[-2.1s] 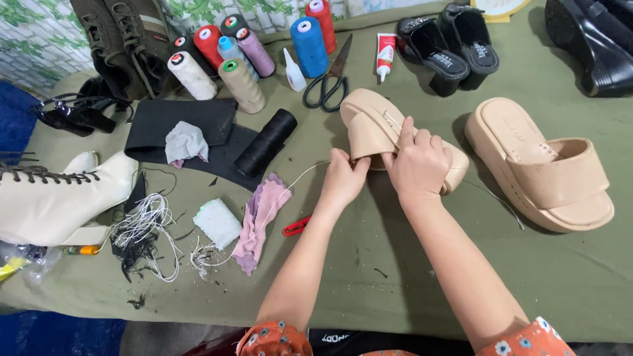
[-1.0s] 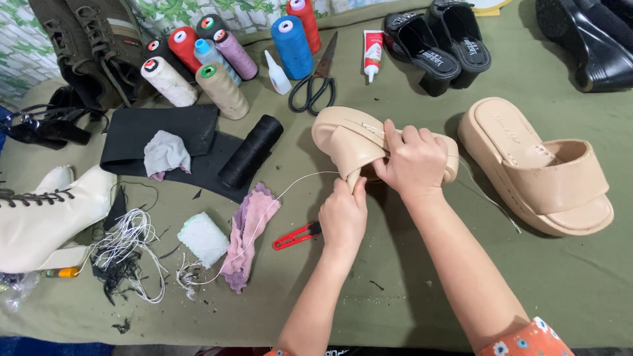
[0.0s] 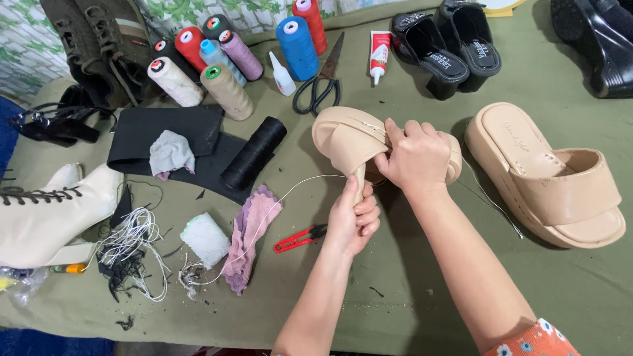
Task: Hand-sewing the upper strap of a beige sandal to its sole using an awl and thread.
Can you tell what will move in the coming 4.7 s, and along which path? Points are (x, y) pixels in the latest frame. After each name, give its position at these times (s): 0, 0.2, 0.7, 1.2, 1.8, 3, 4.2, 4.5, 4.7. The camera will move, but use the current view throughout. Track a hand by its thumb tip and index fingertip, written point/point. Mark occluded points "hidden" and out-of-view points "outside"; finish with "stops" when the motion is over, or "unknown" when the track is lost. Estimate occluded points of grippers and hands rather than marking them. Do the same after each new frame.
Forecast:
beige platform sandal: (368, 141) (368, 140) (364, 138) (362, 116) (365, 116) (366, 120) (389, 140) (399, 167) (395, 169)
wooden-handled awl: (359, 179) (357, 174) (352, 176) (349, 151) (352, 147) (354, 152) (354, 174) (370, 197) (370, 195)
strand of white sewing thread: (321, 176) (323, 175) (320, 173) (307, 175) (308, 177) (313, 178) (322, 178) (340, 180) (343, 181)
left hand: (353, 174)/(366, 192) (360, 176)/(364, 195) (352, 178)/(360, 195) (357, 157)/(346, 170) (352, 147)/(363, 158) (354, 155)/(363, 172) (361, 184)/(349, 197) (375, 210)/(360, 221) (374, 207)/(359, 219)
right hand: (389, 147)/(390, 125) (386, 144)/(389, 124) (382, 141)/(385, 117) (383, 122)/(409, 59) (379, 126)/(416, 73) (378, 129)/(412, 78) (387, 130)/(405, 125) (410, 157)/(419, 171) (417, 175)/(415, 179)

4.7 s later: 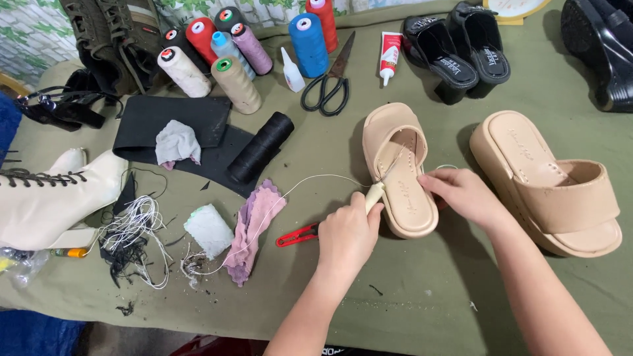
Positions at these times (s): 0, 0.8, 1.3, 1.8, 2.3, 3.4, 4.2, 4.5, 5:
wooden-handled awl: (375, 195) (352, 189) (354, 245) (355, 244) (365, 257) (371, 255) stops
strand of white sewing thread: (348, 179) (397, 140) (403, 142) (425, 138) (431, 128) (402, 138) (400, 136) (398, 136) (401, 175)
left hand: (377, 207)/(362, 218) (357, 196)/(343, 208) (353, 250)/(343, 245) (352, 249)/(344, 247) (357, 260)/(354, 251) (400, 133)/(399, 134) (393, 125)/(393, 135) (388, 143)/(389, 146) (388, 176)/(381, 169)
right hand: (421, 177)/(418, 181) (407, 147)/(404, 139) (410, 144)/(413, 146) (430, 145)/(432, 145) (435, 122)/(442, 119) (408, 140)/(411, 136) (410, 130)/(414, 135) (407, 129)/(417, 133) (411, 177)/(418, 178)

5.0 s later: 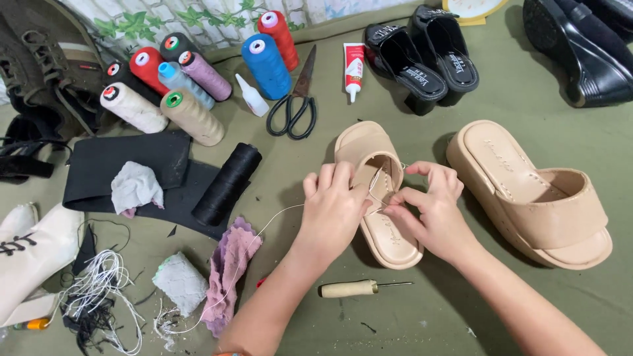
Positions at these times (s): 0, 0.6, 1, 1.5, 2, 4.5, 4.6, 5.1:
strand of white sewing thread: (377, 206) (380, 229) (380, 233) (392, 201) (403, 203) hidden hidden hidden
left hand: (364, 208)/(355, 202) (363, 200)/(358, 199) (375, 210)/(375, 206) (380, 178)/(373, 179) (372, 161)/(382, 172) (345, 194)/(343, 153) stops
right hand: (388, 209)/(396, 208) (391, 231)/(394, 233) (385, 238)/(384, 237) (397, 239)/(389, 236) (406, 245)/(393, 234) unknown

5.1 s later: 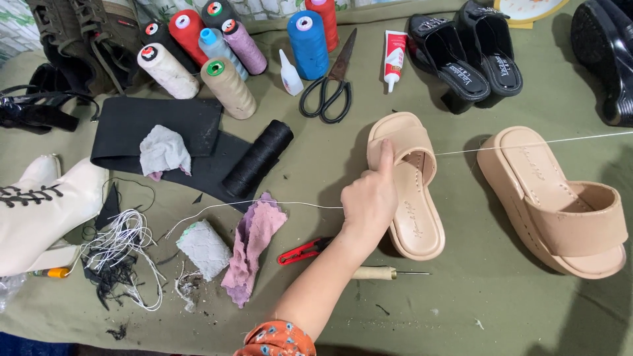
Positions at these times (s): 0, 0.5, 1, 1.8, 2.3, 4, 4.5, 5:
beige platform sandal: (408, 184) (406, 183) (408, 189) (394, 194) (369, 196) (360, 192) (368, 181) (384, 177)
strand of white sewing thread: hidden (461, 155) (388, 188) (360, 188) (298, 203) (391, 170) (476, 172) (476, 172)
left hand: (380, 182)/(384, 144) (379, 181)/(384, 145) (383, 187)/(379, 156) (340, 175)/(344, 195) (242, 163)/(246, 176) (231, 226)/(215, 209) (383, 246)/(349, 207) (409, 256)/(379, 208)

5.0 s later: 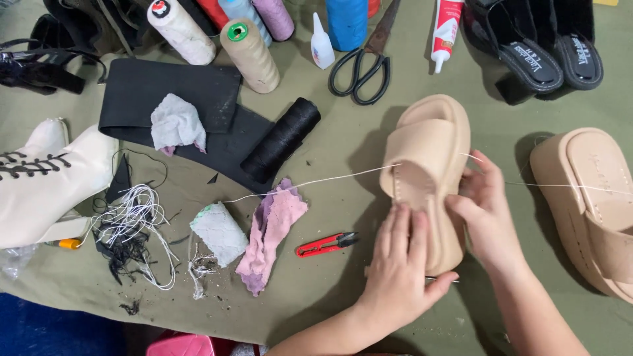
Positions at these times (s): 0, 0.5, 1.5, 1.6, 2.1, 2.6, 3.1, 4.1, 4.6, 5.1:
beige platform sandal: (428, 176) (467, 178) (497, 176) (494, 177) (478, 178) (447, 180) (411, 170) (435, 182) stops
strand of white sewing thread: (381, 169) (381, 169) (381, 169) (381, 169) (381, 169) (381, 169) (381, 169) (500, 174) (401, 199) (376, 200)
left hand: (456, 274)/(424, 216) (524, 328)/(507, 243) (540, 228)/(485, 153) (538, 229)/(482, 151) (497, 218)/(438, 155) (431, 197)/(399, 164) (382, 189)/(381, 172) (414, 190)/(412, 177) (353, 203)/(348, 210) (320, 214)/(329, 212)
right hand: (451, 199)/(470, 155) (492, 202)/(479, 191) (517, 205)/(502, 190) (518, 205)/(502, 191) (511, 211)/(496, 193) (461, 250)/(481, 212) (395, 262)/(406, 223) (495, 240)/(511, 207) (491, 245)/(471, 237) outside

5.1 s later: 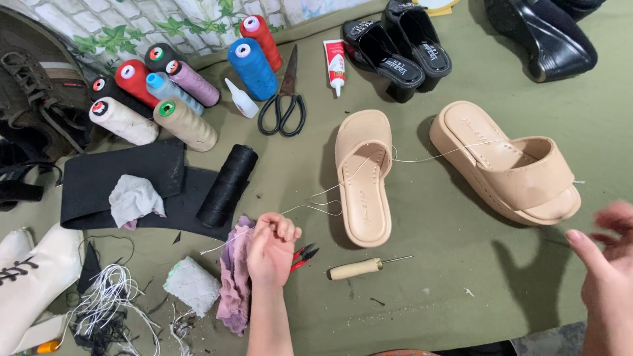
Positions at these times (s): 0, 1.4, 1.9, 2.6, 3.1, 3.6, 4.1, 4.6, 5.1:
beige platform sandal: (504, 165) (519, 157) (516, 161) (525, 161) (513, 186) (512, 188) (509, 188) (506, 189) (528, 182)
strand of white sewing thread: (312, 203) (301, 242) (295, 245) (333, 202) (363, 179) (362, 175) (350, 177) (344, 177) (342, 171)
left hand: (269, 229)/(277, 225) (271, 232)/(278, 226) (271, 233)/(277, 226) (271, 224)/(275, 217) (267, 219)/(272, 213) (271, 216)/(275, 212) stops
right hand: (564, 236)/(606, 212) (568, 198)/(600, 196) (554, 204)/(600, 197) (558, 205)/outside (566, 226)/outside (559, 230)/outside (550, 234)/(597, 188) (551, 234)/(585, 196) (588, 211)/(590, 195)

